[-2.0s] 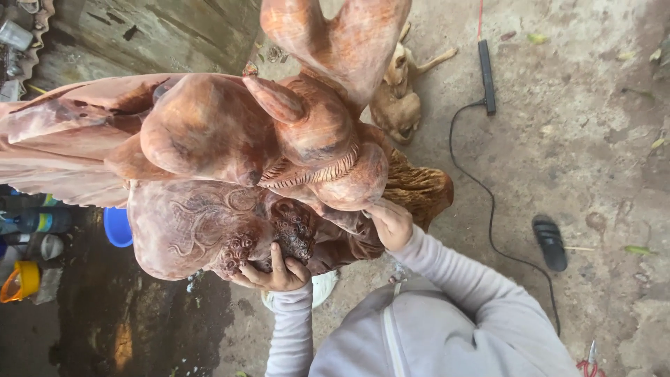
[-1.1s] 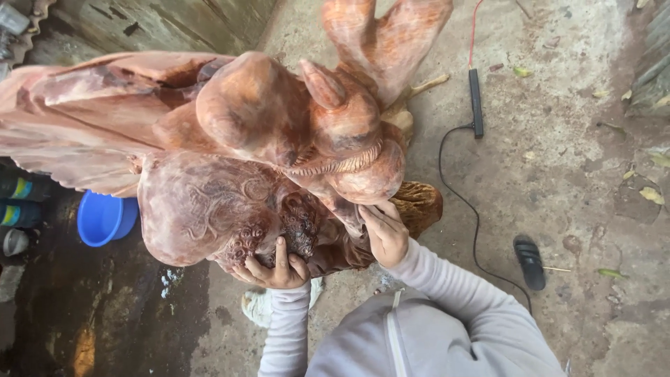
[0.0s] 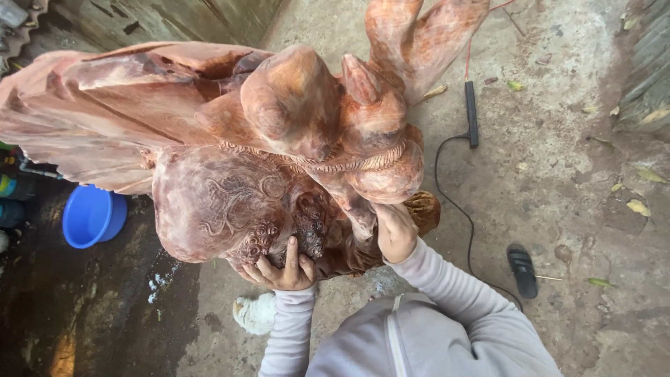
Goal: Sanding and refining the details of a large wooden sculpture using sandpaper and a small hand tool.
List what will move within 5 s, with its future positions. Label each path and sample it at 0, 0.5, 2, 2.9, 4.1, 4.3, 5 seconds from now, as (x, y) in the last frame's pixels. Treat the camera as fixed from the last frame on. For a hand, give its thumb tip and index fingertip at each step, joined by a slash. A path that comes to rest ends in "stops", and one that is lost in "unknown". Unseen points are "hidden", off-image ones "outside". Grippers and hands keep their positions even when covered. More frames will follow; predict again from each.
small piece of sandpaper: (360, 204) (367, 208) hidden hidden (390, 194) (388, 193) hidden
right hand: (379, 209)/(368, 201) (376, 218)/(361, 213) (388, 213)/(380, 204) (390, 183)/(393, 171) (389, 192)/(394, 188) (385, 192)/(388, 193) (376, 176)/(377, 178)

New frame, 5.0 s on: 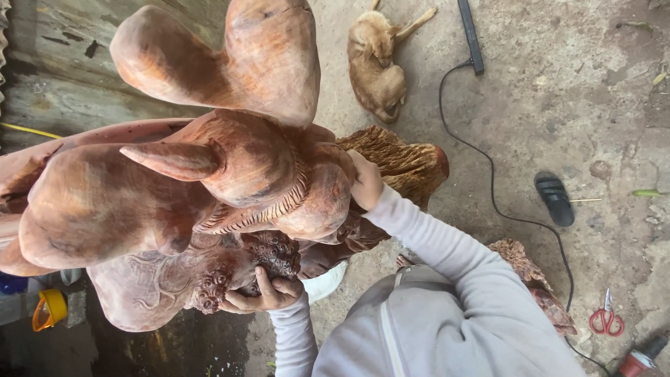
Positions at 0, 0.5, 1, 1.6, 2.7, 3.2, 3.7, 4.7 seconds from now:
small piece of sandpaper: hidden hidden (364, 205) (376, 204) hidden hidden hidden (392, 199)
left hand: (274, 280)/(257, 268) (277, 280)/(258, 264) (277, 281)/(258, 264) (278, 281)/(260, 265) (278, 281)/(263, 263) stops
right hand: (337, 170)/(340, 172) (347, 188)/(349, 194) (359, 202)/(369, 206) (364, 205)/(376, 202) (382, 199)/(393, 191) (363, 196)/(373, 181) (362, 209)/(372, 198) (372, 201)/(379, 194)

